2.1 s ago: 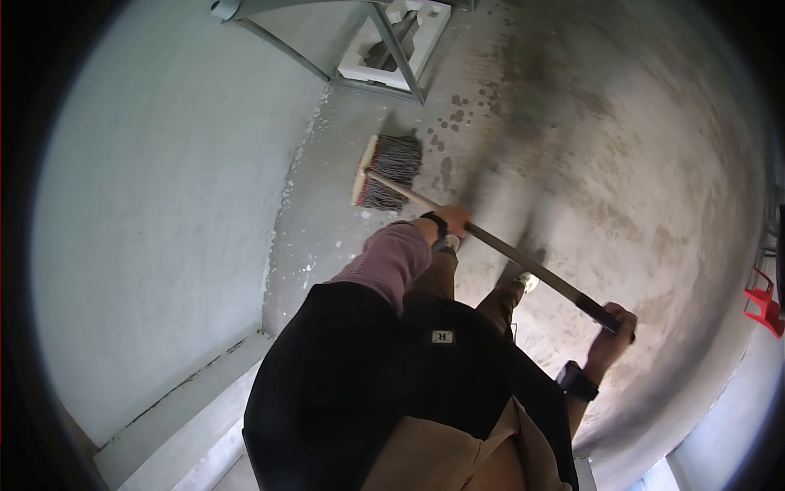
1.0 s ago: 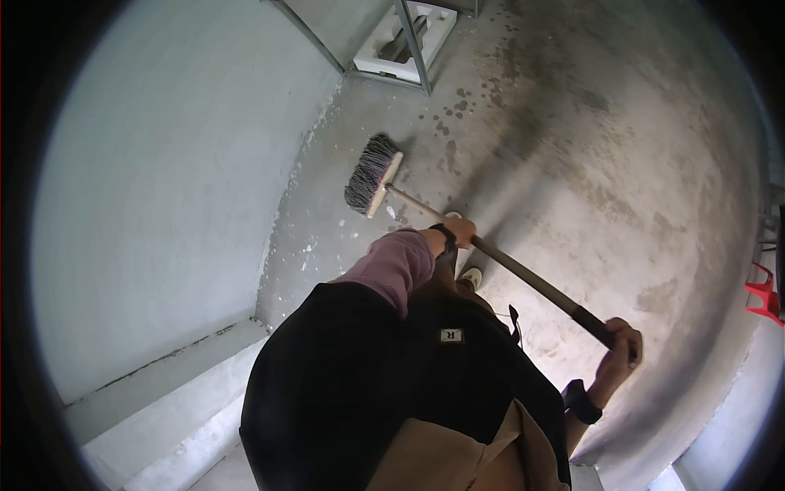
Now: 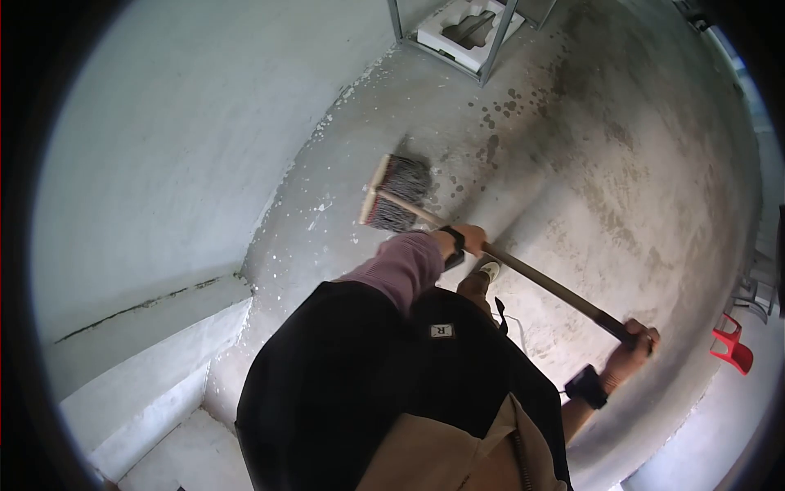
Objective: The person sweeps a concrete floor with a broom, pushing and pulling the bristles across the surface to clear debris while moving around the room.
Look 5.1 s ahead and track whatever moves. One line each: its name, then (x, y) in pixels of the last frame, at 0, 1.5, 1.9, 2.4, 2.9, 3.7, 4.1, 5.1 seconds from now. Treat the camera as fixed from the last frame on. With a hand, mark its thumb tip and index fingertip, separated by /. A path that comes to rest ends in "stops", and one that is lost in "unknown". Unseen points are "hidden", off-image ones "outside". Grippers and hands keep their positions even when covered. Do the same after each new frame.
long-handled broom with gray bristles: (494, 252) (553, 379) (538, 390) (376, 324) (331, 335) (452, 437) (482, 471) (300, 411)
left hand: (475, 257)/(477, 249) (535, 362)/(533, 355) (527, 378)/(526, 371) (369, 313)/(370, 304) (328, 318)/(331, 310) (443, 414)/(440, 405) (481, 454)/(480, 446) (302, 391)/(301, 384)
right hand: (645, 334)/(647, 330) (638, 475)/(636, 470) (636, 483)/(634, 477) (498, 399)/(495, 398) (413, 412)/(413, 406) outside outside (361, 472)/(360, 468)

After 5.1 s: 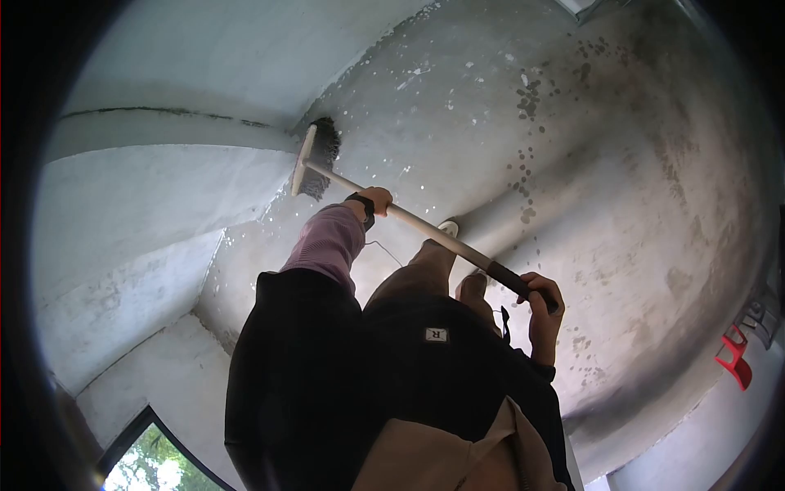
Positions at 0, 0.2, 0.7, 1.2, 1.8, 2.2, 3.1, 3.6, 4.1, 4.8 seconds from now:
long-handled broom with gray bristles: (404, 215) (419, 232) (507, 338) (536, 407) (402, 345) (341, 340) (501, 434) (543, 474) (508, 430) (499, 403)
left hand: (385, 217)/(385, 209) (399, 229)/(400, 221) (475, 307)/(474, 299) (526, 384)/(528, 377) (402, 321)/(402, 315) (336, 321)/(336, 313) (467, 389)/(469, 381) (535, 452)/(538, 444) (495, 401)/(494, 392) (463, 367)/(461, 357)
right hand: (536, 293)/(537, 284) (538, 316)/(540, 306) (594, 420)/(601, 420) outside (509, 439)/(513, 439) (424, 403)/(425, 398) outside outside outside (563, 458)/(565, 457)

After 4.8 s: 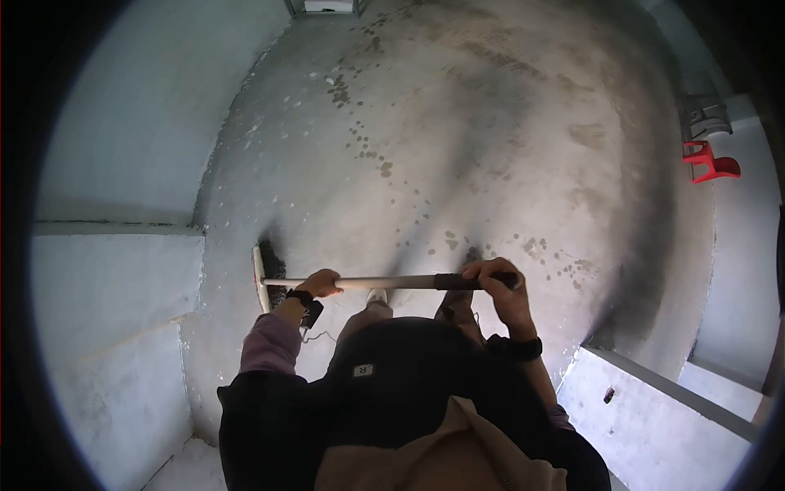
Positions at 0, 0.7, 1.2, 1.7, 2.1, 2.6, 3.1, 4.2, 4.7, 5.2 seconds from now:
long-handled broom with gray bristles: (361, 282) (596, 233) (593, 214) (447, 170) (451, 150) (598, 156) (663, 181) (486, 71) (559, 76) (653, 129)
left hand: (342, 292)/(337, 285) (568, 247)/(564, 241) (572, 229)/(569, 225) (420, 196)/(418, 192) (417, 179)/(412, 175) (560, 175)/(558, 171) (644, 194)/(642, 193) (451, 100)/(448, 99) (523, 98)/(521, 98) (637, 143)/(634, 143)
right hand: (483, 282)/(483, 278) (715, 283)/(709, 287) (724, 270)/(717, 277) (585, 179)/(583, 178) (578, 157)/(578, 152) (689, 184)/(687, 183) (746, 233)/(741, 238) (586, 80)/(586, 79) (644, 93)/(644, 91) (731, 168)/(727, 174)

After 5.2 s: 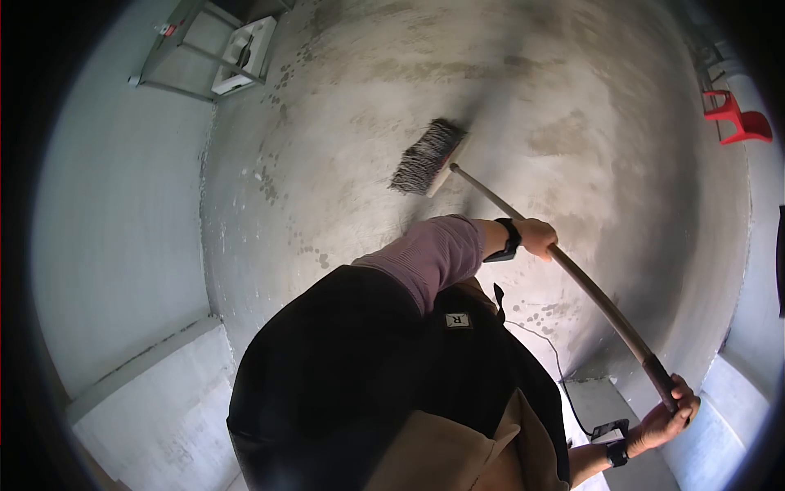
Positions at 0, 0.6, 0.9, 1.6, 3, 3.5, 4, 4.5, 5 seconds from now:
long-handled broom with gray bristles: (561, 257) (492, 200) (361, 161) (282, 143) (502, 55) (318, 61) (302, 50) outside (589, 33)
left hand: (547, 257)/(545, 251) (484, 206)/(486, 204) (375, 181)/(378, 176) (296, 169)/(296, 165) (501, 87)/(501, 87) (326, 92)/(325, 91) (308, 87)/(307, 87) (429, 41)/(428, 41) (578, 61)/(578, 63)
right hand: (688, 409)/(679, 402) (666, 301)/(656, 306) (506, 153)/(505, 163) (336, 94)/(339, 93) (700, 53)/(696, 72) (395, 1)/(393, 7) outside outside unknown

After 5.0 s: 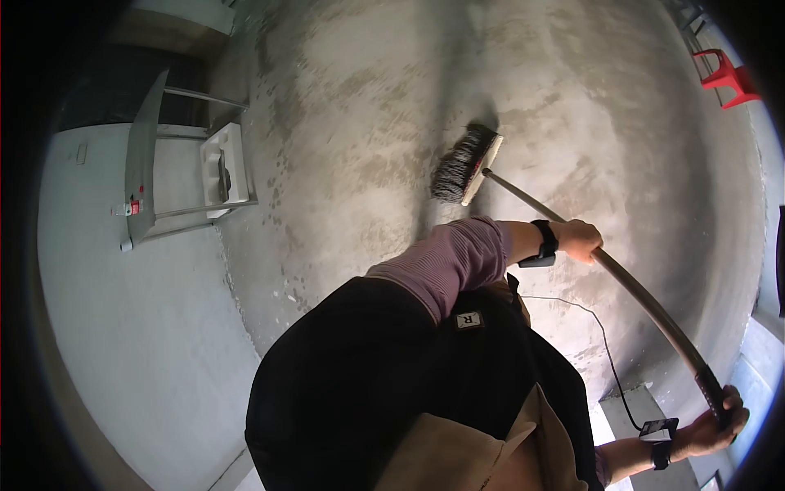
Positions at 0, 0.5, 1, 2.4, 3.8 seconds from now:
long-handled broom with gray bristles: (606, 260) (479, 190) (304, 177) (590, 78) (298, 62)
left hand: (588, 260)/(588, 253) (477, 201)/(476, 198) (323, 194)/(320, 192) (580, 112)/(580, 109) (308, 105)/(304, 104)
right hand: (732, 432)/(733, 406) (671, 270)/(658, 265) (355, 140)/(353, 141) unknown

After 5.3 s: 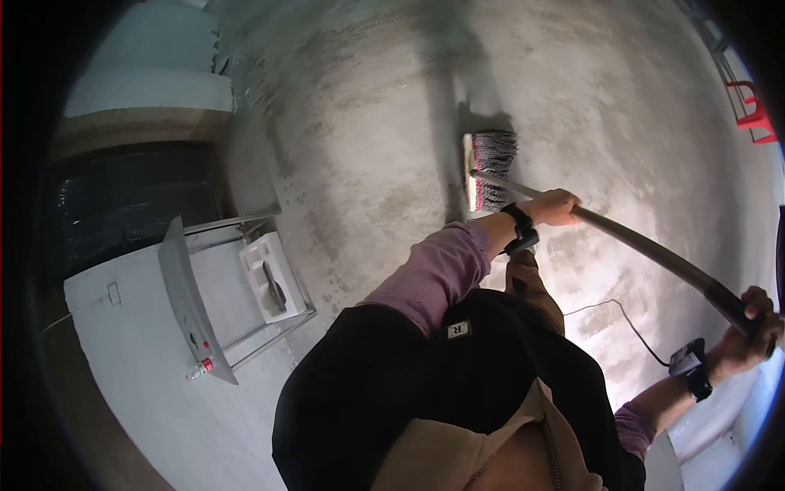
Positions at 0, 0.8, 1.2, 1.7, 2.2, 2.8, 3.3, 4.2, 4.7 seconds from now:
long-handled broom with gray bristles: (589, 217) (346, 207) (404, 131) (579, 42) (580, 17) (364, 44) (330, 76) outside outside
left hand: (578, 221)/(571, 215) (359, 225)/(355, 224) (403, 172)/(395, 173) (574, 88)/(564, 86) (586, 69)/(579, 66) (388, 88)/(383, 88) (342, 118)/(339, 120) outside outside
right hand: (766, 331)/(758, 323) (357, 176)/(356, 172) (482, 54)/(482, 54) unknown

